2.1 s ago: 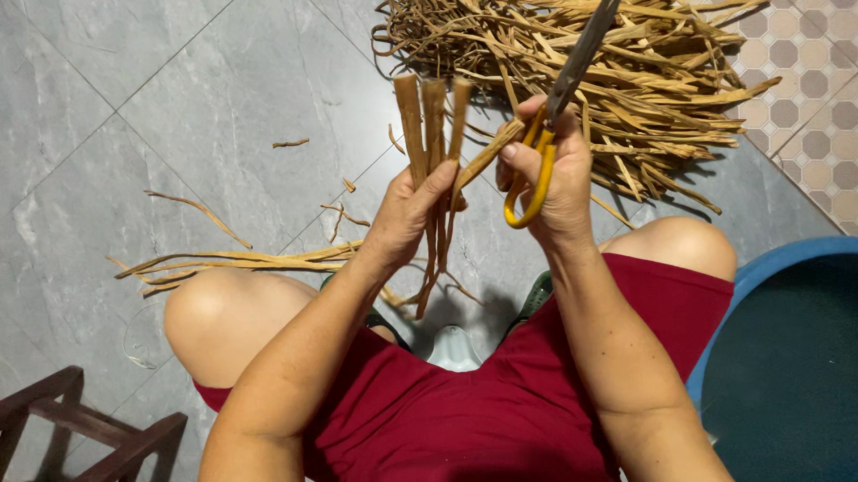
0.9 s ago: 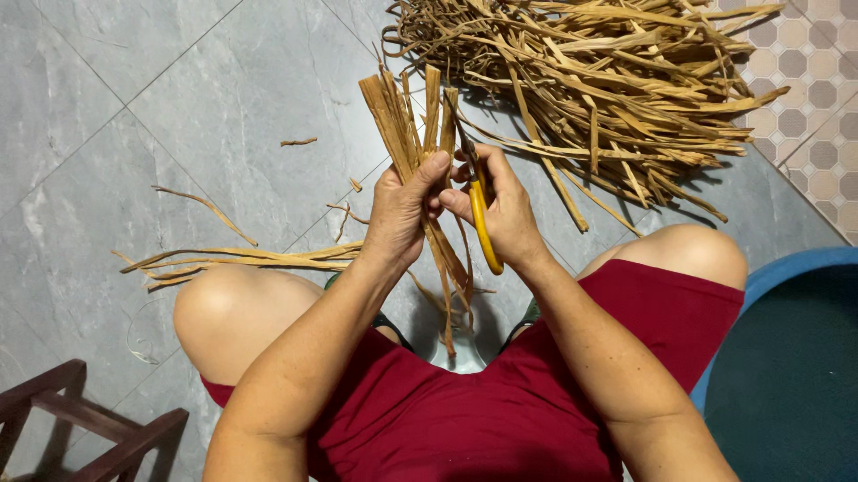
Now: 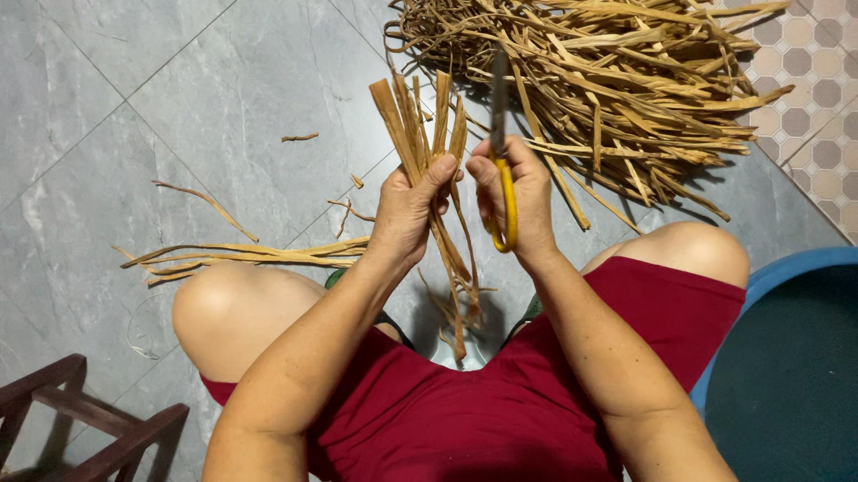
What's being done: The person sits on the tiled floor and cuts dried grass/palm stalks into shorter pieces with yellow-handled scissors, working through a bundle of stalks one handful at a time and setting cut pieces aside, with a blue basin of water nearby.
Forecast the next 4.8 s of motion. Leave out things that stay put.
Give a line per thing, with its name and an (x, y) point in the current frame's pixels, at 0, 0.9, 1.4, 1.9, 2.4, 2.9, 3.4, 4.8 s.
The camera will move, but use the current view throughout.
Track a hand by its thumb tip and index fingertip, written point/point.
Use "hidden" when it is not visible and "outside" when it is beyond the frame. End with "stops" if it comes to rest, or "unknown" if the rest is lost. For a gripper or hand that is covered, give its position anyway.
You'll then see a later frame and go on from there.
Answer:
yellow-handled scissors: (499, 158) (519, 133) (520, 139) (531, 131) (486, 189) (487, 189) (489, 181) (486, 174)
handful of dried stalks: (432, 194) (457, 217) (445, 219) (432, 206) (396, 194) stops
left hand: (446, 160)/(450, 167) (465, 182)/(482, 163) (454, 173)/(474, 194) (453, 177)/(454, 182) (398, 143)/(404, 152) (404, 154)/(397, 146) (392, 142)/(407, 152) (426, 169)/(419, 135)
right hand: (468, 159)/(475, 157) (477, 154)/(498, 121) (477, 169)/(495, 127) (492, 154)/(505, 120) (459, 217)/(466, 173) (457, 216)/(472, 175) (464, 208)/(469, 176) (444, 195)/(461, 154)

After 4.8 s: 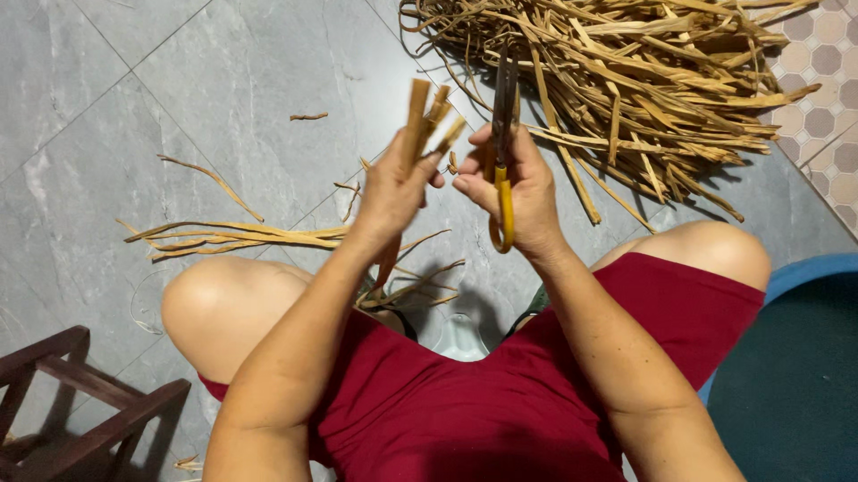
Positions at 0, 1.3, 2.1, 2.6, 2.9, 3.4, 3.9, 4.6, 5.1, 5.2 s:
yellow-handled scissors: (501, 163) (530, 137) (465, 179) (467, 175) (468, 168) (522, 150) (498, 179) (581, 119) (521, 168) (485, 197)
handful of dried stalks: (405, 181) (422, 196) (424, 193) (427, 194) (427, 196) (426, 203) (422, 215) (474, 166) (369, 120) (336, 114)
left hand: (438, 155)/(432, 119) (464, 168)/(458, 158) (426, 140)/(432, 132) (424, 137)/(428, 137) (431, 148)/(433, 147) (452, 171)/(462, 181) (462, 185)/(457, 192) (477, 175)/(463, 153) (324, 58)/(343, 49) (282, 50)/(301, 39)
right hand: (457, 183)/(476, 141) (480, 152)/(505, 113) (429, 208)/(458, 136) (431, 189)/(450, 156) (433, 185)/(453, 154) (486, 178)/(502, 107) (474, 209)/(482, 146) (537, 113)/(568, 84) (486, 190)/(497, 162) (464, 215)/(469, 193)

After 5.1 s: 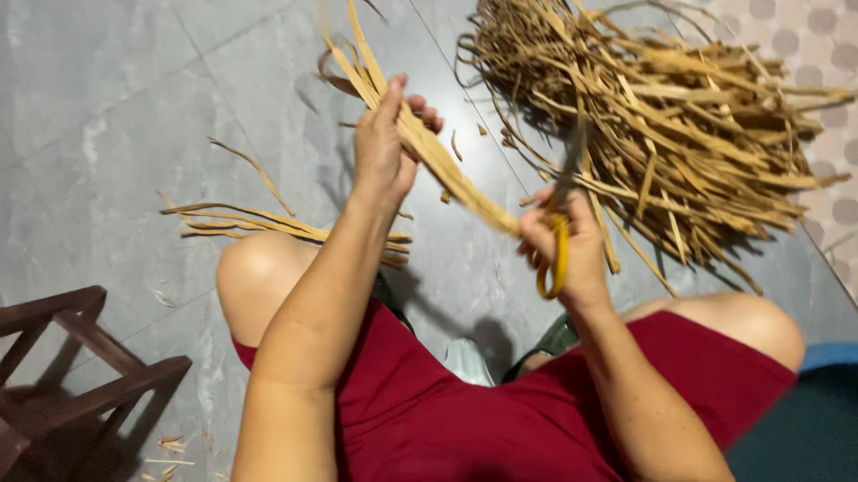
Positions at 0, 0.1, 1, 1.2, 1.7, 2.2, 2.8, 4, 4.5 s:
yellow-handled scissors: (559, 209) (517, 230) (526, 209) (535, 200) (534, 199) (531, 192) (520, 188) (534, 178) (506, 194)
handful of dried stalks: (422, 141) (392, 130) (376, 163) (386, 177) (375, 189) (383, 201) (377, 208) (351, 199) (355, 205)
left hand: (392, 78)/(409, 72) (356, 65)/(373, 58) (392, 117)/(411, 128) (408, 140)/(426, 153) (396, 154)/(410, 166) (412, 182)/(426, 192) (405, 193)/(419, 200) (372, 186)/(390, 193) (378, 196)/(396, 208)
right hand: (522, 223)/(536, 199) (494, 244)/(501, 224) (508, 229)/(513, 196) (518, 212)/(519, 185) (505, 212)/(515, 188) (508, 197)/(511, 190) (502, 188)/(498, 192) (516, 180)/(510, 179) (487, 200)/(481, 183)

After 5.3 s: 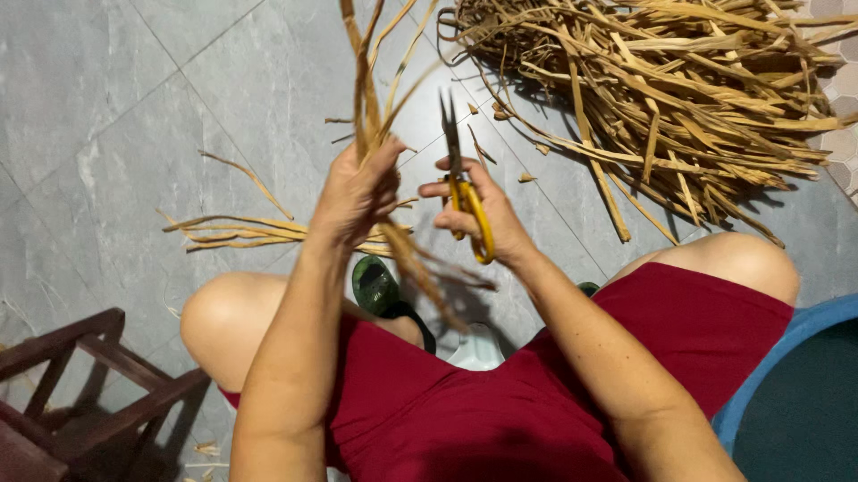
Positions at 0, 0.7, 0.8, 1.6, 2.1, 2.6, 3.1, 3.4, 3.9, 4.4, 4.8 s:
yellow-handled scissors: (459, 182) (554, 159) (543, 160) (526, 169) (478, 197) (470, 198) (479, 206) (464, 213) (453, 208) (458, 209) (472, 212)
handful of dried stalks: (375, 181) (524, 162) (517, 167) (254, 229) (324, 209) (329, 198) (311, 191) (346, 185) (356, 183) (360, 185) (361, 189)
left hand: (393, 143)/(390, 157) (518, 261)/(513, 234) (523, 263)/(521, 241) (220, 215)/(237, 216) (315, 188)/(328, 189) (312, 179)/(320, 169) (299, 175)/(292, 156) (330, 166)/(331, 147) (358, 162)/(364, 149) (341, 162)/(355, 156) (331, 163)/(344, 157)
right hand: (436, 222)/(443, 167) (515, 147)/(530, 127) (504, 147)/(523, 134) (508, 173)/(514, 159) (459, 210)/(471, 182) (449, 216)/(464, 185) (456, 224)/(468, 195) (441, 231)/(451, 195) (444, 221)/(453, 191) (453, 222)/(456, 194) (454, 219)/(463, 191)

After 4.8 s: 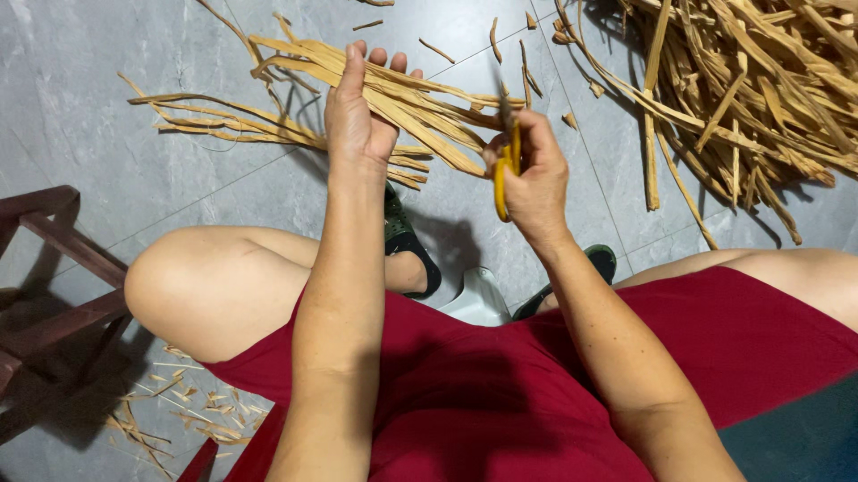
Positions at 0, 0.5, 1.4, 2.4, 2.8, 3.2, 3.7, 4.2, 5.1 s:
yellow-handled scissors: (509, 145) (539, 136) (579, 111) (583, 110) (624, 106) (567, 126) (677, 127) (607, 123) (517, 152)
handful of dried stalks: (382, 91) (368, 78) (372, 69) (349, 66) (377, 89) (370, 82) (238, 98) (322, 84) (329, 91)
left hand: (349, 49)/(363, 44) (320, 38)/(333, 21) (373, 41)/(381, 43) (367, 40)/(366, 37) (407, 83)/(404, 62) (375, 49)/(379, 61) (185, 47)/(179, 36) (326, 50)/(337, 51) (308, 33)/(321, 27)
right hand: (487, 149)/(505, 118) (503, 148)/(528, 119) (550, 122)/(561, 102) (553, 126)/(563, 103) (605, 105)/(616, 89) (546, 133)/(555, 117) (665, 107)/(672, 109) (580, 116)/(599, 107) (493, 172)/(502, 146)

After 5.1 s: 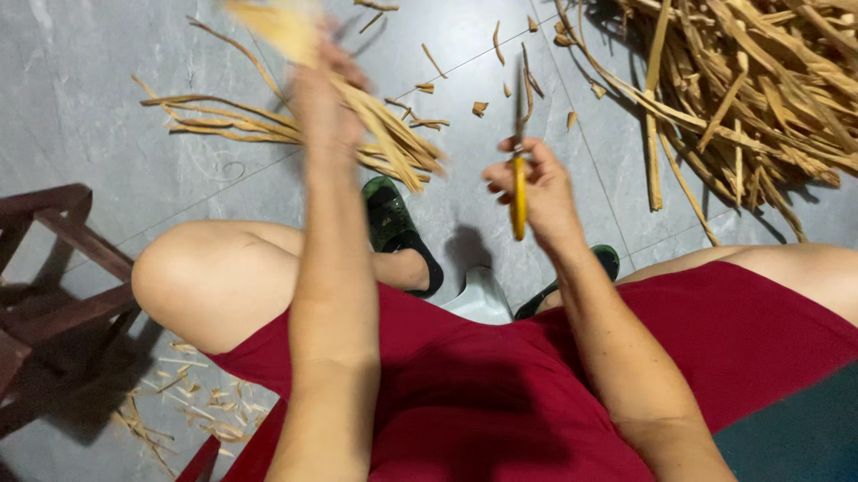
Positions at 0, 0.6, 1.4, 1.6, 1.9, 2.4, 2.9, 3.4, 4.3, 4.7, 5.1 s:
yellow-handled scissors: (519, 153) (565, 154) (695, 194) (783, 213) (830, 246) outside outside outside (671, 122) (624, 170) (604, 188)
handful of dried stalks: (335, 87) (303, 147) (323, 142) (329, 143) (331, 144) (336, 135) stops
handful of dried stalks: hidden hidden hidden hidden hidden hidden hidden (659, 68) (659, 99) (595, 97) (533, 79)
left hand: (315, 37)/(329, 32) (314, 117)/(318, 126) (390, 157)/(339, 165) (401, 150)/(349, 159) (366, 138)/(317, 158) (500, 102)/(493, 91) (622, 82)/(655, 22) (657, 72)/(668, 56) (599, 221)/(592, 191) outside/(615, 45) outside
right hand: (495, 173)/(504, 147) (536, 167)/(548, 145) (659, 201)/(680, 177) (733, 222)/(759, 206) (829, 217)/(848, 201) outside outside outside (633, 122)/(654, 103) (588, 190)/(588, 132) (575, 207)/(567, 161)

